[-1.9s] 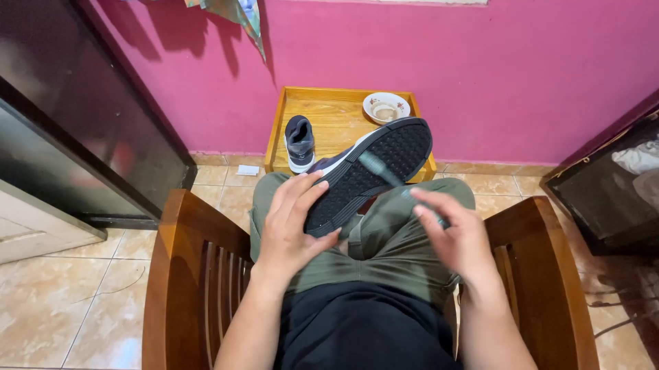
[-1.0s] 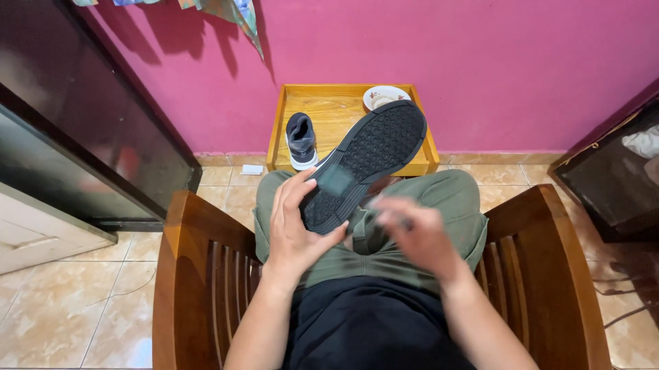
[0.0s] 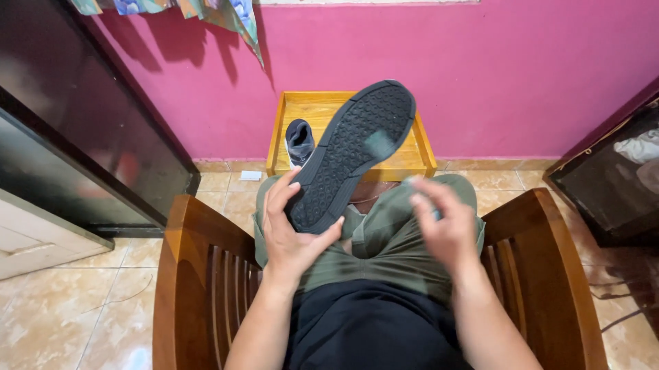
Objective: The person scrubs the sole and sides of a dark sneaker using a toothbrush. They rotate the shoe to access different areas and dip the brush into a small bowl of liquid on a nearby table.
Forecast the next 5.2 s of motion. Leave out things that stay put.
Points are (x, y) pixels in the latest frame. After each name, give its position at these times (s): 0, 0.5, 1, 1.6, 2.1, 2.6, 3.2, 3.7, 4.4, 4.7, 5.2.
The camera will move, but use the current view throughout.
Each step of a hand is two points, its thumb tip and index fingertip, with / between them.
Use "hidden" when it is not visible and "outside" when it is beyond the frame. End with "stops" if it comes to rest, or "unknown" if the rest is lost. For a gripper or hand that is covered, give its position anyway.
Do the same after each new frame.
dark navy sneaker with white midsole: (350, 154) (359, 158) (360, 160) (340, 152) (344, 153) (359, 160) (352, 158) (357, 164) (360, 164) (360, 165) (355, 159)
teal toothbrush: (406, 175) (431, 157) (432, 159) (420, 163) (361, 210) (387, 187) (346, 222) (388, 186) (358, 210) (371, 204) (368, 208)
left hand: (342, 214)/(297, 185) (350, 218)/(306, 189) (350, 218)/(314, 190) (338, 211)/(289, 182) (338, 211)/(294, 183) (348, 218)/(297, 178) (341, 216)/(295, 177) (346, 221)/(302, 178) (349, 219)/(306, 178) (349, 219)/(304, 178) (346, 213)/(299, 178)
right hand: (414, 200)/(413, 184) (440, 189)/(443, 168) (439, 190)/(439, 170) (428, 193)/(430, 172) (376, 226)/(366, 215) (403, 210)/(397, 194) (373, 240)/(363, 228) (406, 210)/(399, 192) (380, 227)/(371, 216) (389, 224)/(380, 212) (385, 220)/(377, 210)

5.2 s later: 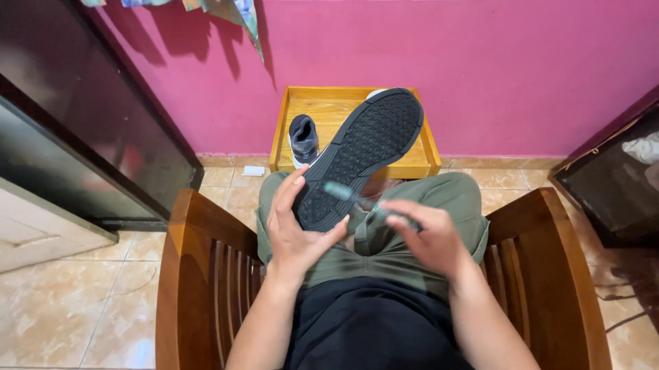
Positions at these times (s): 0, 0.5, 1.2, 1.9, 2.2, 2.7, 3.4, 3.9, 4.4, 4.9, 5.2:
dark navy sneaker with white midsole: (358, 156) (367, 159) (367, 164) (377, 166) (378, 166) (377, 177) (370, 180) (372, 172) (382, 198) (381, 192) (373, 202)
teal toothbrush: (371, 206) (390, 189) (419, 173) (400, 183) (458, 149) (393, 185) (436, 163) (451, 158) (509, 162) (512, 179) (535, 168)
left hand: (348, 211)/(301, 175) (351, 213)/(314, 185) (354, 216)/(340, 190) (357, 222)/(340, 199) (355, 222)/(334, 206) (363, 232)/(309, 219) (364, 232)/(307, 228) (363, 235)/(294, 247) (366, 255)/(307, 214) (355, 240)/(292, 170) (308, 210)/(280, 166)
right hand: (388, 218)/(380, 208) (404, 208)/(400, 193) (425, 196)/(426, 180) (408, 204)/(409, 187) (461, 182)/(467, 161) (404, 209)/(401, 191) (445, 193)/(445, 169) (456, 182)/(460, 159) (478, 176)/(468, 184) (481, 181)/(466, 192) (483, 203)/(480, 191)

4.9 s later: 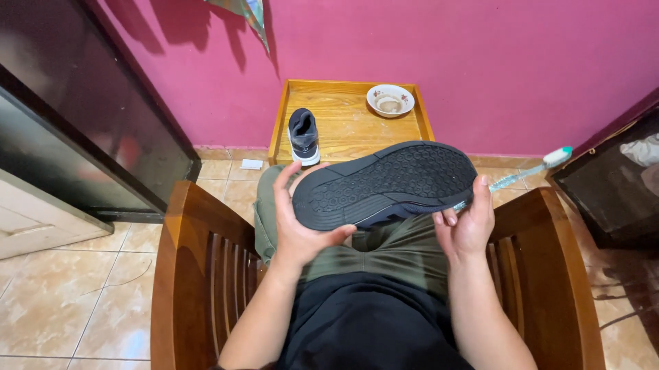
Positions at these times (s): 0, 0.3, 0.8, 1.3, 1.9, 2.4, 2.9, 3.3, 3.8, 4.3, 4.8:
dark navy sneaker with white midsole: (384, 187) (376, 197) (393, 199) (394, 196) (380, 181) (373, 191) (359, 194) (361, 190) (373, 190) (377, 190) (379, 191)
teal toothbrush: (517, 177) (541, 166) (513, 162) (511, 159) (492, 153) (474, 158) (443, 168) (442, 170) (465, 166) (480, 164) (481, 163)
left hand: (357, 234)/(295, 162) (310, 204)/(282, 158) (342, 222)/(311, 159) (347, 238)/(305, 152) (327, 191)/(283, 146) (348, 211)/(282, 168) (349, 251)/(273, 157) (338, 221)/(277, 158) (354, 231)/(290, 151) (368, 234)/(284, 154) (361, 228)/(293, 155)
right hand: (485, 178)/(469, 189) (487, 200)/(484, 188) (479, 186)/(465, 185) (479, 182)/(458, 186) (446, 180)/(442, 177) (472, 185)/(444, 172) (439, 181)/(411, 181) (437, 181)/(412, 180) (461, 178)/(427, 186) (465, 178)/(439, 191) (463, 180)/(452, 173)

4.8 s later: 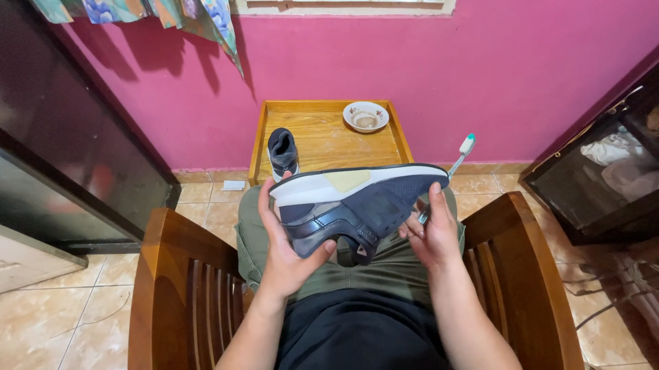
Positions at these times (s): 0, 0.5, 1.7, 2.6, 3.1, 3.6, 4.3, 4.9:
dark navy sneaker with white midsole: (356, 206) (353, 198) (320, 191) (324, 200) (325, 208) (339, 225) (370, 238) (365, 240)
teal toothbrush: (451, 173) (450, 168) (391, 184) (341, 221) (345, 220) (369, 229) (421, 191) (407, 188)
left hand: (339, 244)/(268, 177) (329, 238)/(269, 186) (327, 234)/(246, 202) (336, 237)/(276, 197) (336, 241)/(299, 198) (350, 256)/(304, 190) (336, 283)/(342, 192) (326, 271)/(331, 199)
right hand: (436, 189)/(425, 184) (435, 186)/(427, 173) (412, 210)/(404, 192) (361, 228)/(352, 219) (369, 222)/(361, 215) (359, 275)/(375, 183) (372, 225)/(370, 209) (416, 181)/(417, 190)

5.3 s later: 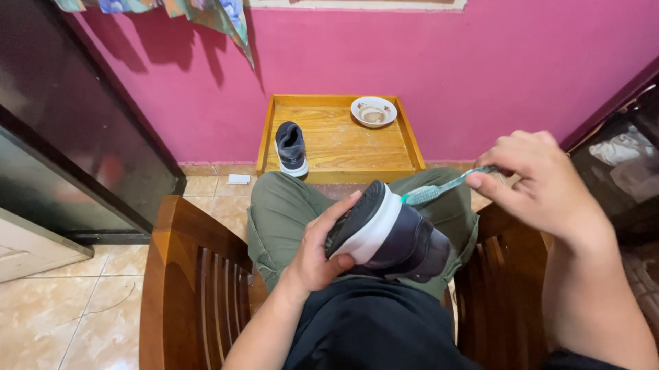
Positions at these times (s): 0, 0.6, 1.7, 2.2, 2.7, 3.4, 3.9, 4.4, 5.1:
dark navy sneaker with white midsole: (389, 234) (394, 230) (395, 231) (396, 231) (396, 233) (400, 233) (393, 228) (392, 202) (340, 186)
teal toothbrush: (451, 185) (440, 205) (443, 204) (448, 191) (458, 176) (414, 206) (435, 175) (422, 181) (375, 190)
left hand: (350, 260)/(355, 196) (365, 247)/(365, 195) (364, 249)/(365, 195) (362, 251)/(366, 196) (358, 253)/(366, 199) (367, 258)/(368, 194) (364, 251)/(362, 191) (372, 217)/(363, 160) (344, 223)/(301, 161)
right hand: (470, 177)/(483, 180) (458, 201)/(466, 191) (462, 201)/(470, 192) (464, 187)/(474, 191) (473, 168)/(481, 174) (430, 199)/(442, 187) (448, 172)/(461, 168) (434, 175)/(439, 173) (399, 211)/(387, 189)

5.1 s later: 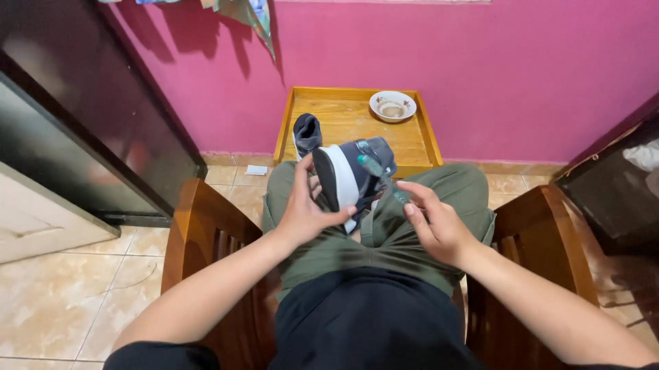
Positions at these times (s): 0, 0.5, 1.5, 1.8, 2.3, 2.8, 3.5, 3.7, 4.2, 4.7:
dark navy sneaker with white midsole: (354, 179) (332, 161) (313, 151) (316, 155) (324, 158) (341, 167) (349, 172) (319, 154) (335, 178) (339, 186)
teal toothbrush: (389, 185) (398, 204) (395, 203) (392, 201) (398, 182) (396, 191) (379, 199) (372, 209) (392, 187) (390, 183)
left hand: (357, 215)/(317, 153) (333, 192)/(312, 166) (339, 197)/(347, 209) (324, 199)/(361, 221) (329, 192)/(322, 154) (344, 212)/(310, 142) (355, 210)/(310, 154) (323, 184)/(278, 141) (320, 185)/(299, 150) (314, 178)/(310, 151)
right hand: (412, 207)/(402, 184) (412, 214)/(399, 201) (407, 226)/(391, 224) (407, 220)/(394, 216) (413, 205)/(402, 198) (414, 211)/(405, 201) (389, 222)/(387, 207) (392, 228)/(387, 216) (411, 205)/(406, 193) (406, 205)/(402, 193)

